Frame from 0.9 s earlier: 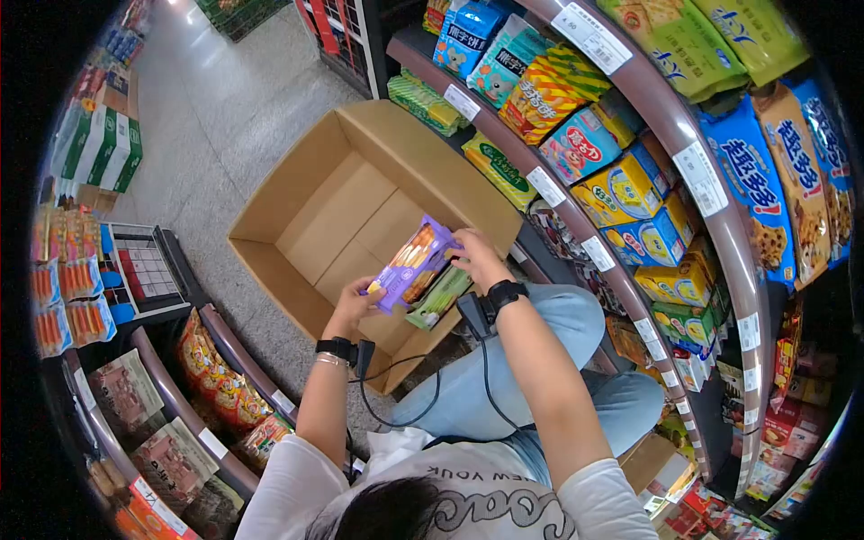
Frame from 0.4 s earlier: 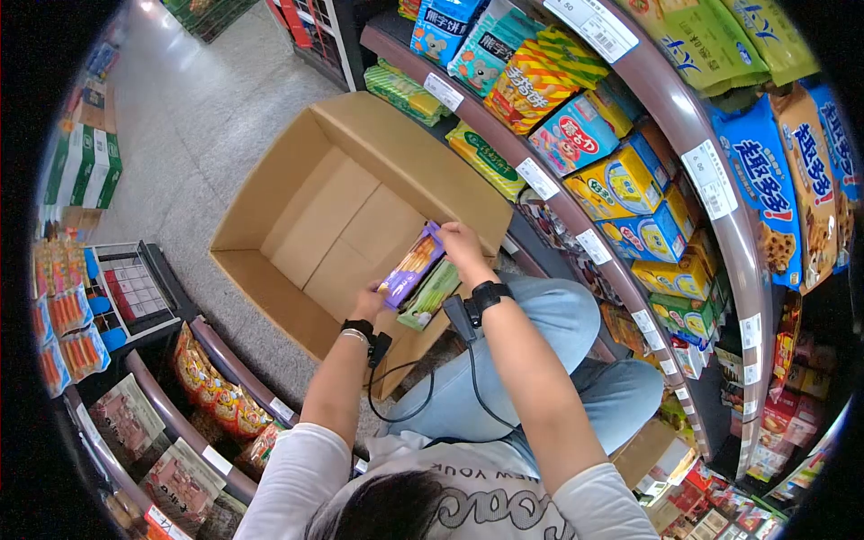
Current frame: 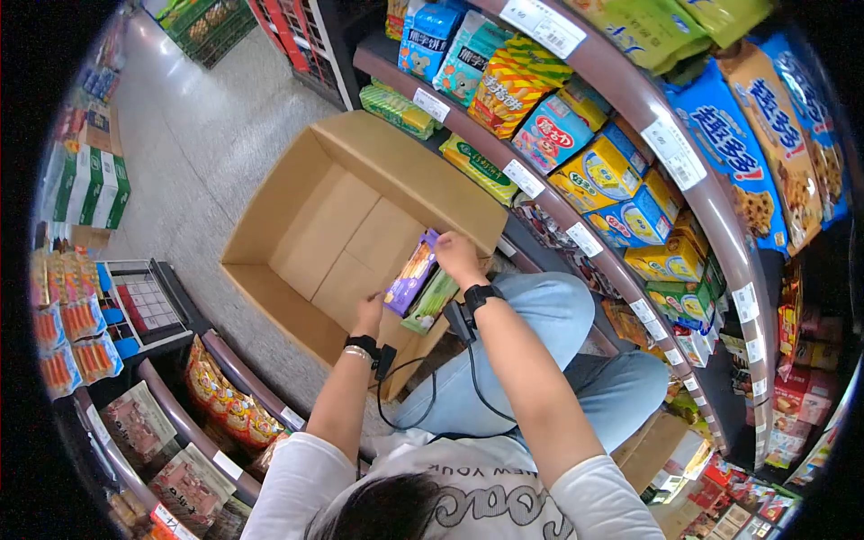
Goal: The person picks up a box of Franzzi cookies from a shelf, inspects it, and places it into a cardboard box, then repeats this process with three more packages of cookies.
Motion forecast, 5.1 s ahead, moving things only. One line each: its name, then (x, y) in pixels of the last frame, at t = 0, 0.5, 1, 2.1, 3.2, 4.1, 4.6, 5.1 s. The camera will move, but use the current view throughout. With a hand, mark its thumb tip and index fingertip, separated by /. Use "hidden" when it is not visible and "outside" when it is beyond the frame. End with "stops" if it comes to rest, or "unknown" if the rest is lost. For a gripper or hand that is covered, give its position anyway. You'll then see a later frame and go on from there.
black Franzzi cookie package: hidden hidden hidden hidden hidden (648, 406) (662, 401) (631, 383)
left hand: (383, 291)/(384, 290) (427, 281)/(430, 271) (670, 382)/(672, 368) (814, 190)/(804, 177) (828, 227)/(822, 206) (613, 399)/(613, 375) (651, 458)/(655, 373) (587, 378)/(597, 366)
right hand: (434, 245)/(438, 241) (462, 259)/(456, 246) (683, 372)/(684, 358) (822, 255)/(821, 249) (831, 273)/(836, 271) (661, 433)/(671, 412) (629, 437)/(665, 415) (665, 399)/(681, 379)

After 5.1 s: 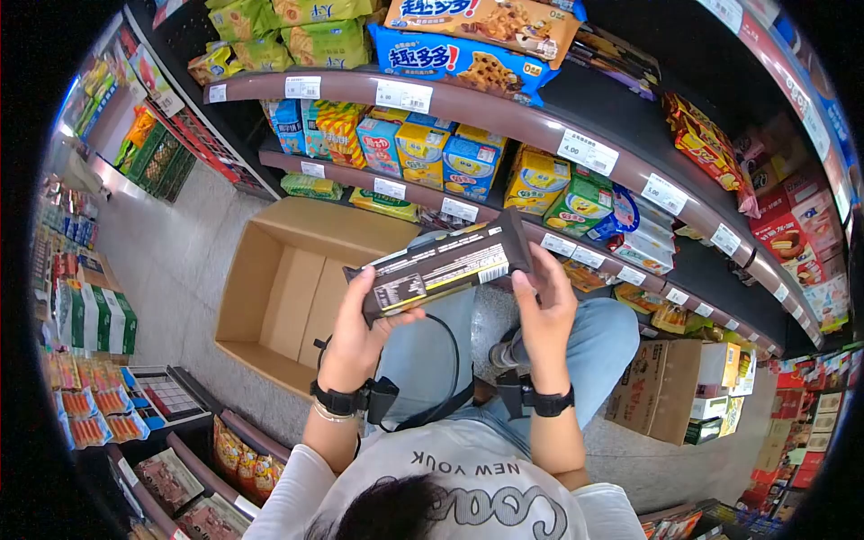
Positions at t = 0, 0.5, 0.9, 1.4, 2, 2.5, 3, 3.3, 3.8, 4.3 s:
black Franzzi cookie package: (440, 269) (421, 278) (346, 244) (315, 263) (338, 304) (350, 306) (348, 301) (348, 297) (359, 304) (359, 306)
left hand: (367, 269)/(400, 267) (353, 275)/(378, 266) (306, 250)/(318, 235) (309, 274)/(317, 264) (336, 316)/(339, 309) (347, 318)/(347, 317) (334, 303)/(332, 304) (354, 312)/(346, 303) (359, 315)/(354, 307) (360, 292)/(359, 294)
right hand: (514, 278)/(528, 253) (479, 272)/(483, 253) (357, 256)/(371, 232) (315, 283)/(316, 261) (351, 279)/(357, 267) (353, 275)/(358, 266) (342, 256)/(345, 252) (349, 244)/(350, 238) (354, 249)/(356, 244) (348, 260)/(353, 253)

